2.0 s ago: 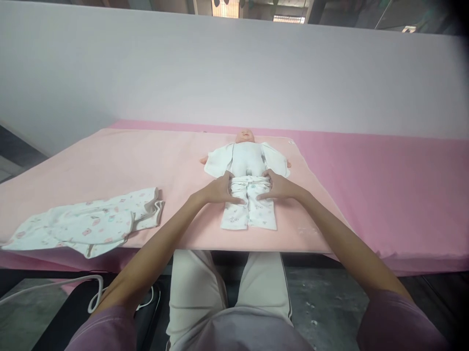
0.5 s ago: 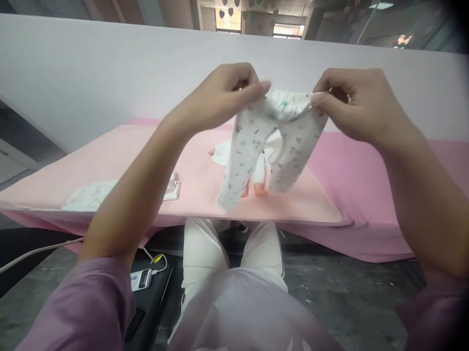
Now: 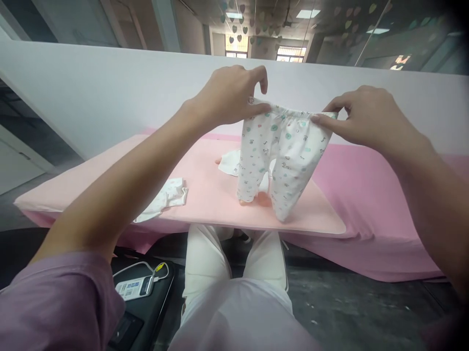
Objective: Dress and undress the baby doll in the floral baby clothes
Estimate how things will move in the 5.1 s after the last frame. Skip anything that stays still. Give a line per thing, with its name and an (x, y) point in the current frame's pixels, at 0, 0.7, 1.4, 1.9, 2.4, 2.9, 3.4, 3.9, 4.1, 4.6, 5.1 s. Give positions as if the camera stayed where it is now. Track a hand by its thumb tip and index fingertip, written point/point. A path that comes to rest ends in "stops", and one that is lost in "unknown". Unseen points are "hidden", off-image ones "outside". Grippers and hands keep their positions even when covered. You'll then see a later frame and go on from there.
white floral baby pants: (281, 152) (273, 157) (238, 166) (201, 165) (152, 171) stops
left hand: (266, 111)/(261, 103) (317, 98)/(292, 99) (229, 126)/(213, 127) unknown
right hand: (312, 119)/(324, 121) (304, 100)/(302, 105) (251, 180)/(248, 172) (230, 176)/(230, 176) (201, 167)/(203, 167) (240, 172)/(240, 173) (182, 183)/(174, 180) (181, 195)/(174, 196) (181, 197)/(174, 192) (209, 194)/(202, 190) (279, 167)/(280, 164)

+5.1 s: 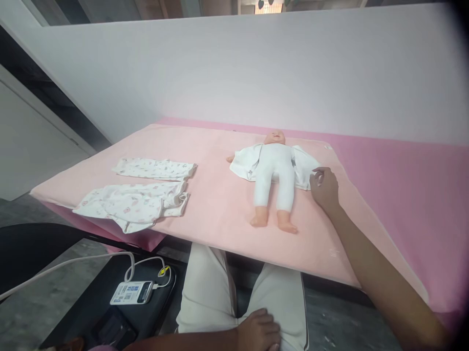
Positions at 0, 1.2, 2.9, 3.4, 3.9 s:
left hand: (279, 350)/(268, 343) (275, 339)/(267, 334) unknown
right hand: (313, 174)/(314, 170) (304, 181)/(305, 179) stops

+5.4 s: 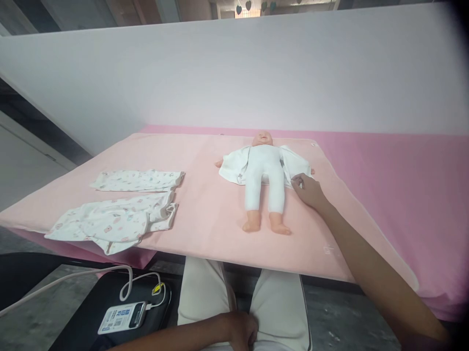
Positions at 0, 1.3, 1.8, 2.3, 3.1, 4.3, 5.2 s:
right hand: (293, 182)/(293, 181) (293, 182)/(292, 182) (293, 182)/(292, 182) (292, 182)/(292, 182) (293, 182)/(292, 182) (293, 182)/(292, 182) (264, 165)/(262, 157)

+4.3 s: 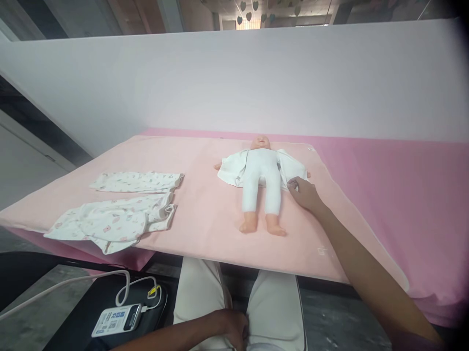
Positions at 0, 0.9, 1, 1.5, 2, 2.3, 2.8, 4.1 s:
white floral baby shirt: (286, 169) (286, 169) (286, 169) (279, 171) (278, 171) (269, 173) (255, 173) (248, 172)
left hand: outside/(240, 342) (267, 191)/(267, 193) (253, 165)/(252, 163) (240, 162)/(241, 157) (238, 158)/(241, 155) (234, 156)/(238, 156) (237, 157)/(239, 159) (283, 162)/(282, 161)
right hand: (289, 185)/(289, 185) (261, 168)/(259, 161) (254, 162)/(252, 157) (242, 163)/(242, 161) (243, 162)/(244, 155) (251, 156)/(252, 150) (258, 153)/(259, 145) (284, 165)/(283, 160)

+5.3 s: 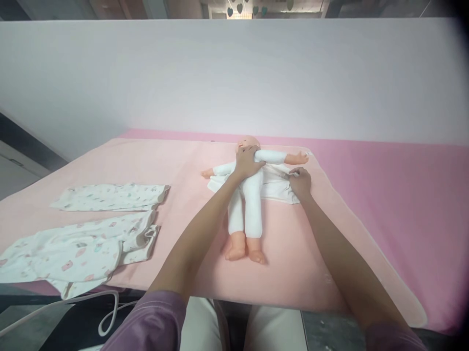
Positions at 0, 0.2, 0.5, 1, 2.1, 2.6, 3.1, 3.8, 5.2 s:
white floral baby shirt: (267, 183) (273, 185) (276, 188) (276, 188) (276, 188) (276, 188) (276, 188) (256, 186) (255, 195)
baby doll: (248, 183) (251, 185) (251, 185) (252, 185) (421, 210) (431, 212) (427, 215) stops
left hand: (263, 163)/(260, 152) (270, 168)/(269, 157) (250, 161)/(248, 154) (233, 166)/(223, 166) (368, 187)/(349, 180) (359, 189)/(355, 182) (335, 207)/(333, 190) (217, 185)/(209, 185) (231, 207)/(232, 205)
right hand: (288, 175)/(290, 173) (286, 172)/(289, 159) (289, 174)/(286, 162) (279, 172)/(288, 171) unknown

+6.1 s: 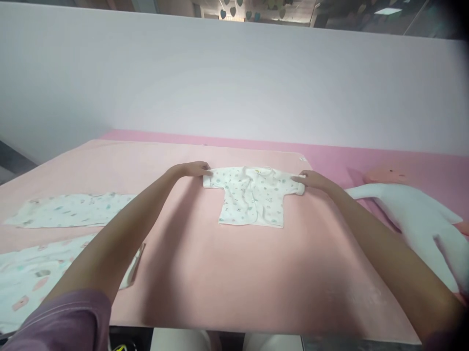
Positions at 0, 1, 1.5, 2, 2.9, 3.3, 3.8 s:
white floral baby shirt: (253, 194) (256, 179) (281, 168) (282, 190) (301, 208) (290, 208) (282, 214)
left hand: (215, 177)/(211, 175) (247, 143)/(239, 148) (282, 86)/(256, 102) (324, 137)/(274, 147) unknown
right hand: (291, 180)/(299, 181) (289, 165)/(301, 167) (418, 106)/(433, 137) (416, 155)/(467, 181) unknown

